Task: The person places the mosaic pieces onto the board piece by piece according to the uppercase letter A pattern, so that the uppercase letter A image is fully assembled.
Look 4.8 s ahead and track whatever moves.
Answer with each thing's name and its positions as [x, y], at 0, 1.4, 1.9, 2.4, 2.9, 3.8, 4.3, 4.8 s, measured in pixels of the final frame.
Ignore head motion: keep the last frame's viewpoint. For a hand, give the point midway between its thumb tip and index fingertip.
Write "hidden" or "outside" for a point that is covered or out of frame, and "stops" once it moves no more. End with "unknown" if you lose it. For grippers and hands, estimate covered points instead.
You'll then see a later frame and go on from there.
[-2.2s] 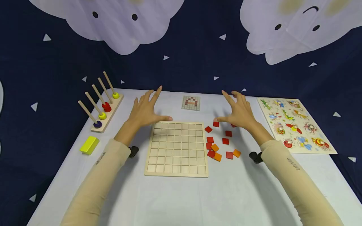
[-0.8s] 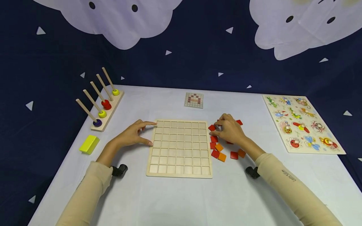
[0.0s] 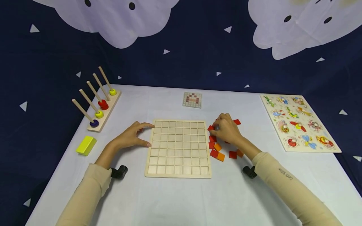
red square mosaic tile: [211, 128] [184, 123] [180, 124] stops
red square mosaic tile: [218, 122] [218, 122] [218, 122] [218, 122] [218, 122] [218, 122] [215, 121] [199, 124]
right hand: [212, 131] [186, 124] [181, 125] [181, 123] [211, 120] [221, 124] [218, 123] [202, 125]

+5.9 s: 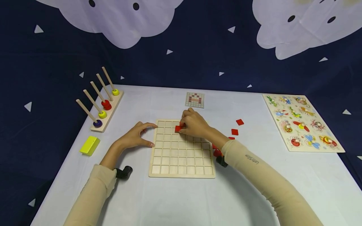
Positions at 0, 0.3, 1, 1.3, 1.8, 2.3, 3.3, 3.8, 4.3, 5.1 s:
red square mosaic tile: [217, 153] [217, 153] [217, 153] [217, 153] [217, 153] [218, 153] [212, 148] [197, 144] [187, 141] [172, 137]
right hand: [180, 130] [178, 131] [184, 128] [202, 132] [217, 151] [220, 156] [214, 150] [199, 145] [188, 143] [173, 138]

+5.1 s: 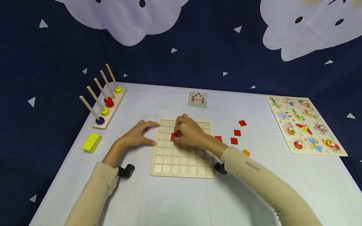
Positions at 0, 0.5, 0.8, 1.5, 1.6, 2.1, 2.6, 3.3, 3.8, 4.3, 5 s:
red square mosaic tile: [218, 147] [218, 147] [218, 147] [218, 147] [218, 147] [218, 147] [219, 147] [214, 148] [201, 145] [185, 144] [170, 143]
right hand: [176, 138] [171, 138] [170, 138] [201, 137] [206, 140] [217, 147] [220, 149] [215, 150] [202, 146] [185, 145] [170, 145]

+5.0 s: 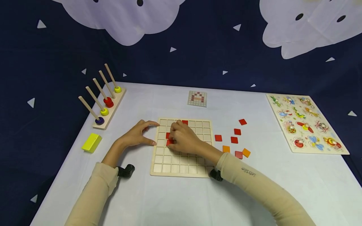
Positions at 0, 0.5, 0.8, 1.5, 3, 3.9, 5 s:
red square mosaic tile: [218, 138] [218, 138] [218, 138] [218, 138] [198, 143] [172, 151] [168, 151]
right hand: [170, 144] [169, 145] [175, 142] [210, 137] [200, 145] [173, 153] [187, 150]

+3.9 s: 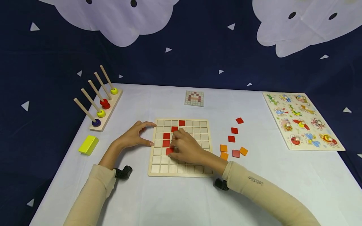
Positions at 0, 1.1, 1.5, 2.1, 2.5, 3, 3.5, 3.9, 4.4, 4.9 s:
red square mosaic tile: [236, 154] [236, 154] [236, 154] [236, 154] [235, 153] [221, 144] [200, 133] [191, 130] stops
right hand: [171, 153] [184, 150] [215, 153] [237, 156] [236, 155] [222, 145] [200, 134] [192, 131] [190, 132] [200, 128]

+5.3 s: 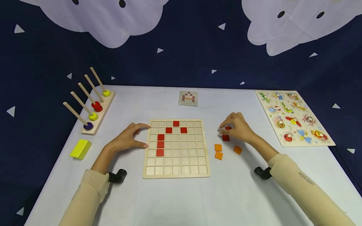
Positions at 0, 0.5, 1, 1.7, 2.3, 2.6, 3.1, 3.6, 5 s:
red square mosaic tile: [226, 137] [226, 137] [222, 136] [201, 136] [192, 136] stops
red square mosaic tile: [228, 129] [228, 129] [228, 129] [228, 129] [228, 129] [228, 129] [228, 129] [229, 130] [203, 138]
right hand: [220, 131] [227, 139] [222, 138] [201, 137] [192, 138] [192, 138] [205, 134] [227, 131] [203, 140]

